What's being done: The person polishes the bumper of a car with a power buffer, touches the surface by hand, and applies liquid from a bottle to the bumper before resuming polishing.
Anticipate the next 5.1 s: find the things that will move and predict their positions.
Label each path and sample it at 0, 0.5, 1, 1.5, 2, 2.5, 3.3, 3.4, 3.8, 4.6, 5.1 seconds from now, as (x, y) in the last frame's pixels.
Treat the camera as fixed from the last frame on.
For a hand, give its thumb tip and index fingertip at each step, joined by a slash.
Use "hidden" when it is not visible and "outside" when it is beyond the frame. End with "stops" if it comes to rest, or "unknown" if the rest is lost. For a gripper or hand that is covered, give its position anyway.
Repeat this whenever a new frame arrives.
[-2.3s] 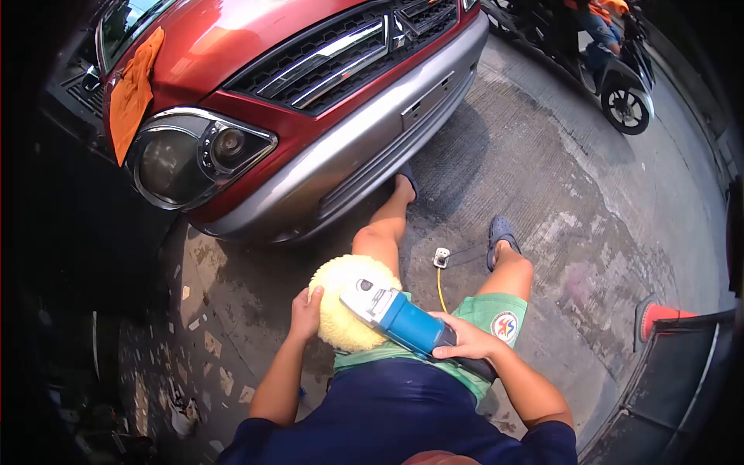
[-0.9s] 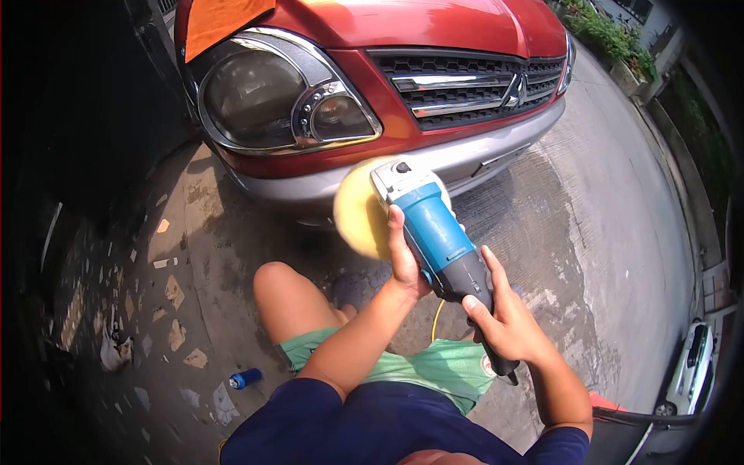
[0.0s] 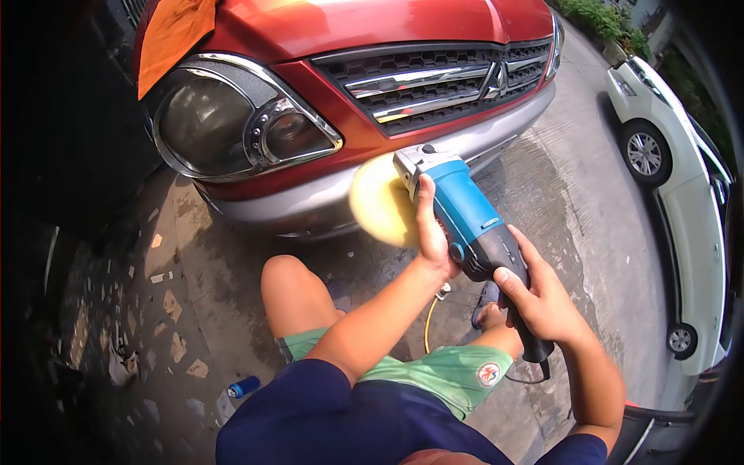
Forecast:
blue power buffer with yellow pad: (449, 200) (395, 233) (547, 166) (484, 167) (572, 121) (497, 127) (588, 98) (586, 100) (573, 108) (580, 125) (538, 168)
left hand: (413, 176)/(467, 181) (345, 216)/(405, 202) (527, 150)/(553, 171) (475, 158)/(474, 177) (565, 111)/(555, 127) (480, 117)/(485, 136) (583, 87)/(573, 104) (580, 90)/(569, 107) (560, 99)/(559, 113) (587, 115)/(568, 131) (536, 160)/(527, 167)
right hand: (495, 273)/(508, 232) (444, 317)/(466, 258) (575, 230)/(582, 203) (557, 226)/(541, 186) (609, 153)/(603, 135) (573, 160)/(546, 134) (619, 120)/(610, 109) (620, 120)/(609, 109) (614, 131)/(593, 115) (615, 163)/(608, 143) (585, 204)/(565, 170)

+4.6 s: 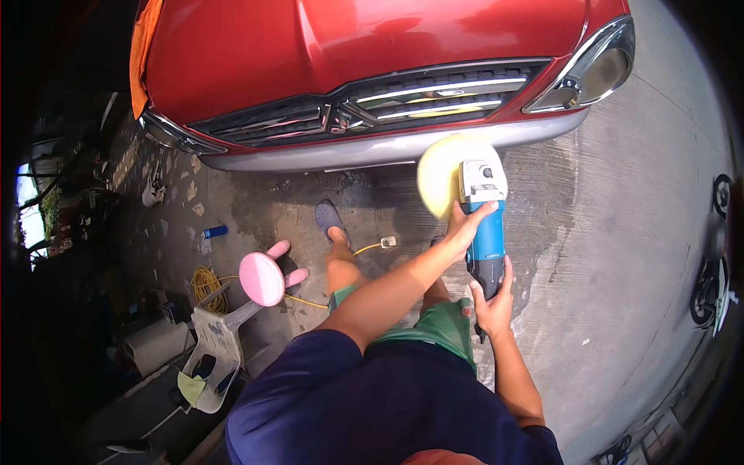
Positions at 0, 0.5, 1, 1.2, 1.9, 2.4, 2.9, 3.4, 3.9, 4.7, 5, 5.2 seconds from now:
blue power buffer with yellow pad: (482, 206) (337, 222) (447, 222) (513, 208) (400, 228) (343, 228) (398, 227) (437, 226) (347, 226) (396, 204) (289, 200) (248, 201)
left hand: (494, 204)/(477, 197) (325, 217)/(348, 210) (450, 221)/(451, 209) (519, 213)/(515, 199) (404, 241)/(404, 222) (337, 234)/(349, 217) (396, 235)/(405, 220) (434, 236)/(444, 222) (336, 229)/(349, 215) (391, 201)/(398, 194) (275, 188)/(297, 186) (232, 193)/(250, 187)
right hand: (475, 282)/(510, 255) (370, 279)/(384, 238) (455, 284)/(486, 255) (494, 270)/(528, 252) (424, 279)/(431, 270) (390, 271)/(400, 259) (440, 279)/(449, 268) (468, 281)/(478, 270) (395, 264)/(403, 254) (412, 276)/(433, 272) (318, 258)/(345, 250) (272, 246)/(299, 235)

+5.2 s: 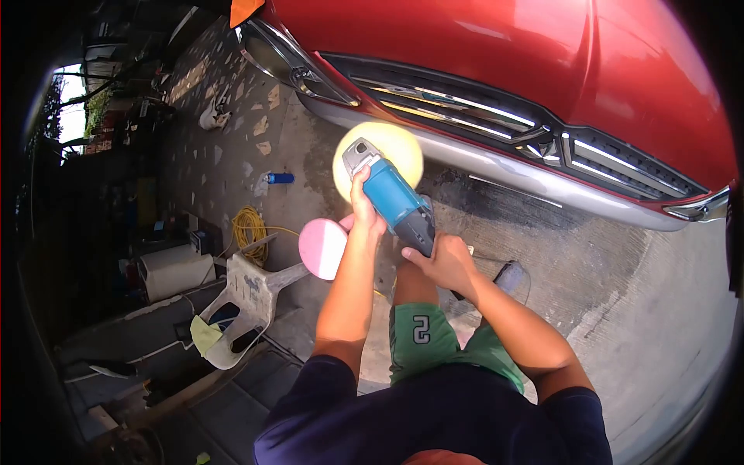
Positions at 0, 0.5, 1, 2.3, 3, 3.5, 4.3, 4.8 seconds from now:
blue power buffer with yellow pad: (384, 184) (358, 181) (459, 245) (454, 248) (557, 280) (585, 272) (630, 284) (584, 262)
left hand: (364, 166)/(384, 164) (330, 182)/(360, 167) (433, 239)/(459, 228) (428, 240)/(464, 233) (563, 287)/(563, 273) (589, 266)/(585, 259) (636, 268)/(630, 274) (580, 239)/(577, 239)
right hand: (405, 254)/(435, 247) (393, 237)/(415, 223) (481, 314)/(509, 302) (479, 328)/(497, 307) (547, 342)/(559, 333) (564, 345)/(570, 336) (607, 354)/(607, 347) (574, 343)/(576, 332)

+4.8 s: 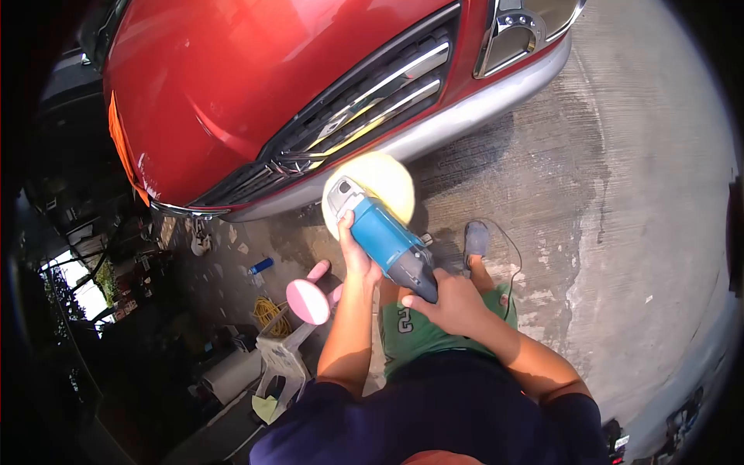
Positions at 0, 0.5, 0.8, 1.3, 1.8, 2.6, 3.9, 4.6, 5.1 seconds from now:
blue power buffer with yellow pad: (371, 223) (384, 230) (417, 223) (341, 242) (454, 194) (272, 250) (493, 211) (336, 268) (407, 375)
left hand: (345, 211)/(372, 203) (355, 216)/(382, 205) (394, 209)/(419, 204) (315, 228)/(343, 215) (434, 166)/(463, 168) (254, 240)/(274, 230) (503, 217)/(497, 195) (327, 275)/(337, 259) (403, 382)/(407, 364)
right hand: (406, 302)/(434, 284) (420, 306)/(447, 286) (445, 311)/(474, 297) (373, 307)/(405, 291) (471, 288)/(497, 283) (299, 297)/(324, 284) (498, 281)/(507, 264) (387, 307)/(399, 284) (458, 378)/(463, 353)

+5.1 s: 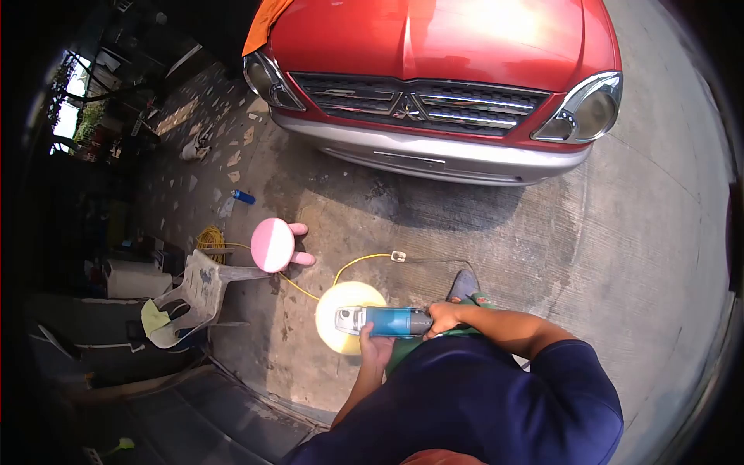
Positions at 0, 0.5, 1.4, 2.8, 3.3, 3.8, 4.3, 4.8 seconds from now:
blue power buffer with yellow pad: (372, 321) (338, 381) (350, 377) (373, 202) (419, 200) (439, 210) (369, 290) (262, 262)
left hand: (369, 322)/(377, 311) (342, 397)/(347, 376) (370, 391)/(376, 380) (349, 199)/(372, 193) (393, 206)/(419, 191) (411, 215)/(436, 205) (365, 292)/(366, 289) (272, 264)/(277, 263)
right hand: (423, 341)/(430, 325) (362, 410)/(360, 376) (362, 413)/(362, 382) (391, 238)/(409, 230) (455, 232)/(464, 220) (467, 245)/(481, 231) (408, 308)/(409, 293) (283, 275)/(290, 283)

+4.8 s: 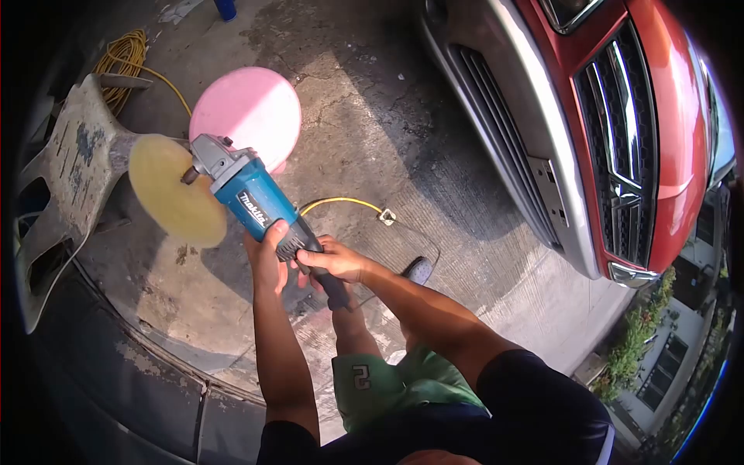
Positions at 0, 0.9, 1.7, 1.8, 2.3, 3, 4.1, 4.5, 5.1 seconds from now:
blue power buffer with yellow pad: (238, 189) (242, 92) (237, 100) (241, 103) (244, 113) (250, 76) (263, 124) (362, 156) (362, 156)
blue bottle: (224, 7) (224, 7) (224, 7) (224, 2) (233, 13) (416, 196) (510, 223) (535, 261) (498, 228)
left hand: (281, 222)/(275, 205) (266, 120)/(234, 119) (271, 131)/(240, 127) (274, 132)/(244, 131) (280, 151)/(250, 139) (262, 124)/(233, 126) (246, 128)/(195, 135) (355, 271)/(344, 247) (410, 354)/(399, 338)
right hand: (297, 255)/(296, 264) (302, 178)/(308, 169) (224, 1)/outside outside (241, 6)/outside (404, 191)/(415, 170) (516, 214)/(515, 220) (541, 252)/(540, 255) (518, 227)/(517, 228)

